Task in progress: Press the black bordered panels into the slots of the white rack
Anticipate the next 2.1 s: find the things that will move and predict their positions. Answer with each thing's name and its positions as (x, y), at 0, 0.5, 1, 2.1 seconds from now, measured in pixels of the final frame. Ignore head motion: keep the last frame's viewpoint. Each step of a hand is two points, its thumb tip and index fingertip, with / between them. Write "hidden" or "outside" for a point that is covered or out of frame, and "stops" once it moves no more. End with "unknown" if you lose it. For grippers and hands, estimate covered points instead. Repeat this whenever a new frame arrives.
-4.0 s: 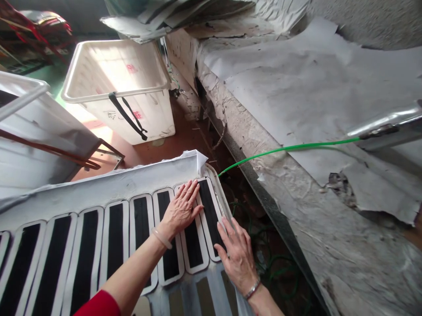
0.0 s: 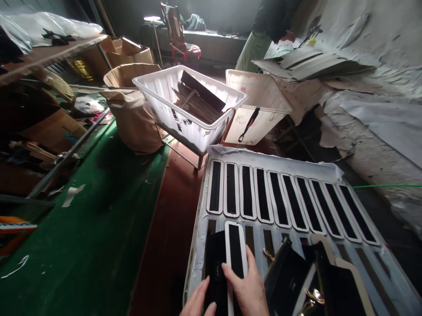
black panel with white border: (235, 265) (220, 257) (212, 255) (211, 264)
right hand: (229, 260)/(246, 246) (217, 252)/(235, 237) (210, 250)/(228, 234) (213, 251)/(224, 234)

